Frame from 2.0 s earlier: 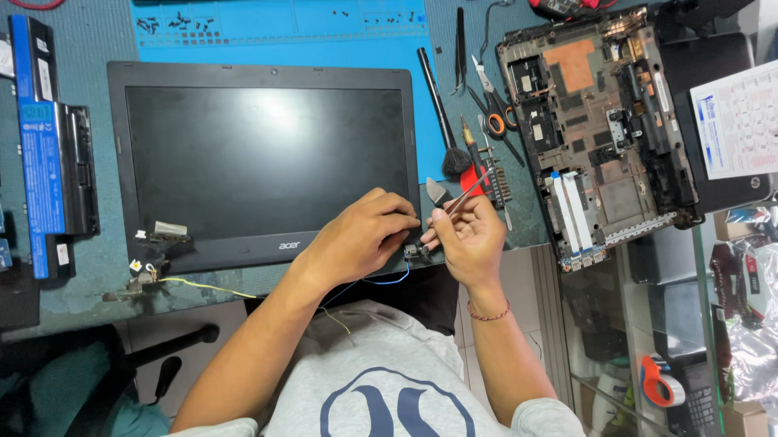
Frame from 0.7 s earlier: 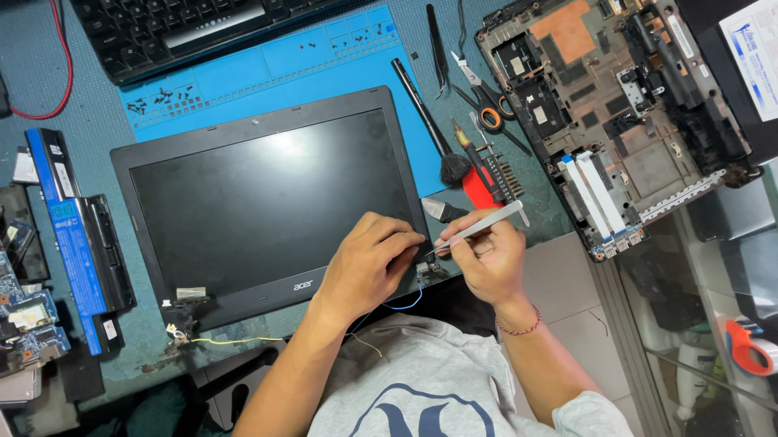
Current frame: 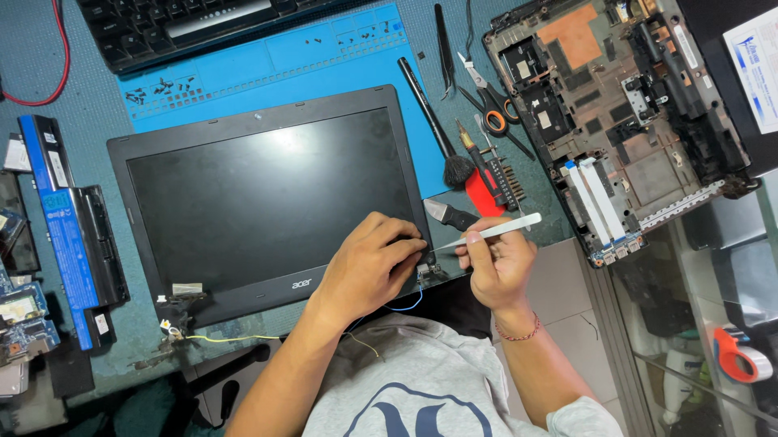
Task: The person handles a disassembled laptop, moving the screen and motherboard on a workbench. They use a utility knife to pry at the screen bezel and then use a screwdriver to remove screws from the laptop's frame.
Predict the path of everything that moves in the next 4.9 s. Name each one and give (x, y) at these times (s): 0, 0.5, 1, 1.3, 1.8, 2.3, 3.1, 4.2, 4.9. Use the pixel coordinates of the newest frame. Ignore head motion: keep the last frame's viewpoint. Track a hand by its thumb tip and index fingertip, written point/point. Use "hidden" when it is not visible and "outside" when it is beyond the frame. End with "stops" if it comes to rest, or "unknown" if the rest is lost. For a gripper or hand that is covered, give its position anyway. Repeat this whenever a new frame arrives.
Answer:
silver tweezers: (490, 232) (484, 235) (478, 251) (458, 262) (486, 242) (484, 233) (487, 243) stops
right hand: (472, 230)/(468, 233) (468, 234)/(465, 234) (452, 247)/(454, 242) (442, 253)/(432, 255) (467, 241)/(463, 239) (472, 232)/(468, 233) (473, 240)/(469, 239) stops

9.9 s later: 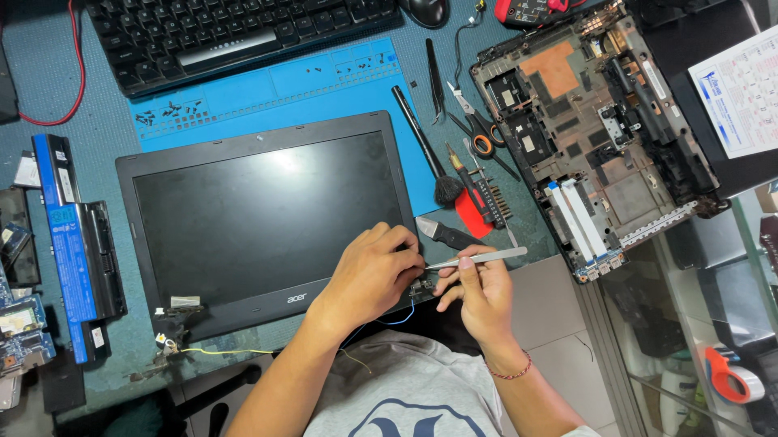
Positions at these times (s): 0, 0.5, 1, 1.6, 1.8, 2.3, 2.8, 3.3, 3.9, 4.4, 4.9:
silver tweezers: (477, 259) (478, 256) (480, 258) (482, 255) (449, 245) (432, 253) (434, 243) (431, 236) (432, 243) stops
black-handled utility knife: (452, 237) (452, 237) (452, 237) (452, 237) (452, 237) (452, 237) (447, 215) (452, 220) stops
right hand: (468, 258)/(464, 255) (472, 255)/(468, 252) (475, 258)/(471, 252) (482, 247)/(467, 251) (451, 247)/(451, 218) (441, 255)/(450, 246) (431, 241)/(442, 244) (430, 248)/(441, 238) (438, 260)/(441, 249) stops

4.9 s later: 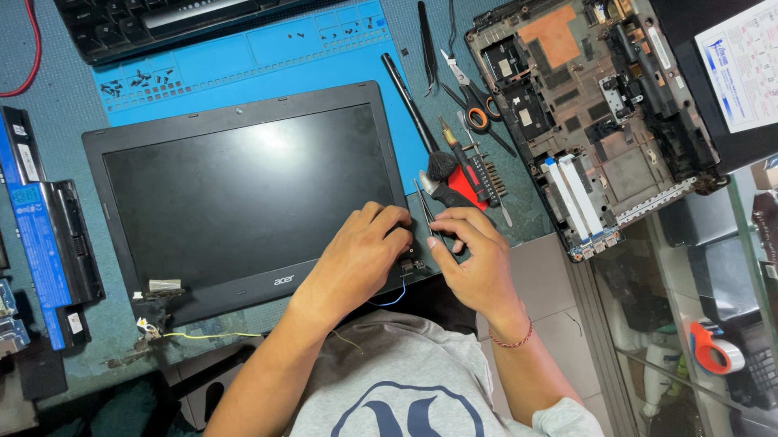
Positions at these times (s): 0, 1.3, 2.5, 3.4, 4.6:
left hand: (398, 243)/(394, 249) (404, 240)/(397, 239) (403, 229)/(401, 230) (399, 230)/(398, 231) (345, 244)/(348, 247)
right hand: (431, 238)/(431, 228) (466, 214)/(467, 205) (455, 224)/(456, 226) (446, 230)/(447, 229) (336, 13)/(336, 25)

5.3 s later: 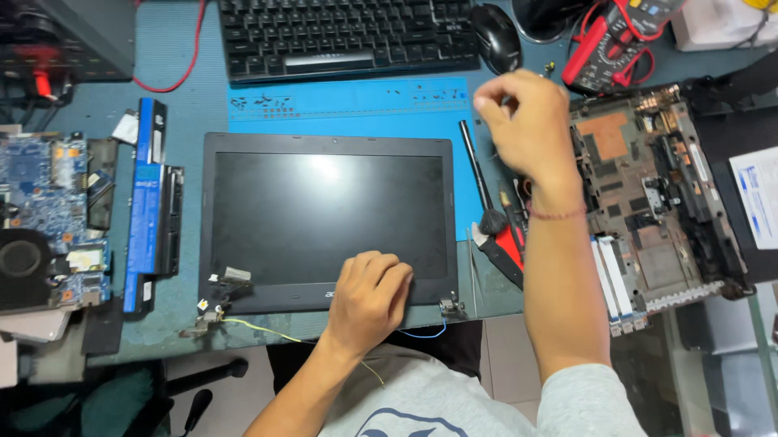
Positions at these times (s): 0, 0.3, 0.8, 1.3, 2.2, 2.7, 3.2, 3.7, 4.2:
black and red screwdriver: (514, 219) (514, 219) (517, 229) (572, 251) (488, 293) (491, 297) (473, 293) stops
left hand: (402, 269)/(405, 272) (413, 272)/(411, 272) (440, 277)/(439, 277) (441, 274)/(447, 272) (436, 303)/(444, 297) stops
right hand: (484, 102)/(477, 107) (519, 255)/(515, 244) (517, 247)/(528, 237) (597, 254)/(595, 246) (472, 292)/(478, 277) (487, 297)/(478, 289) (472, 295)/(483, 293) (474, 299)/(484, 303) (486, 310)/(493, 320)

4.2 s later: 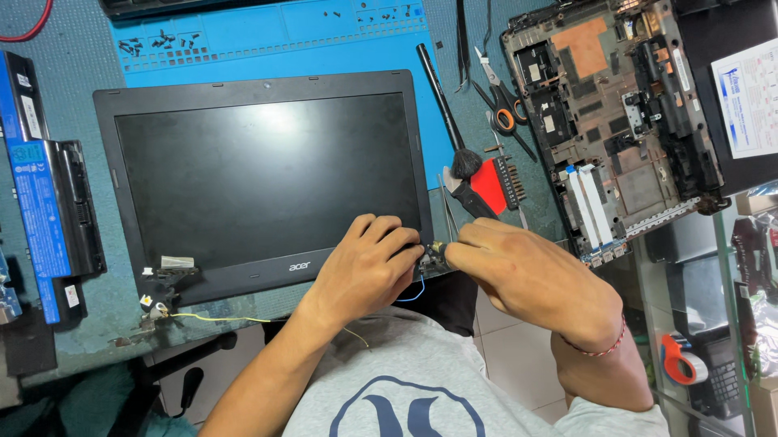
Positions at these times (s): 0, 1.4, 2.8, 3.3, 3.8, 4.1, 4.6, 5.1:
left hand: (409, 262)/(417, 253) (412, 258)/(415, 254) (414, 257)/(414, 252) (414, 255)/(415, 250) (415, 257)/(414, 252) (414, 259)/(415, 252) (403, 263)/(433, 236) (404, 262)/(427, 233)
right hand: (462, 265)/(471, 273) (458, 250)/(467, 261) (452, 254)/(484, 256) (456, 250)/(468, 258) (450, 257)/(458, 268) (452, 265)/(471, 259) (443, 250)/(457, 244) (448, 260)/(469, 261)

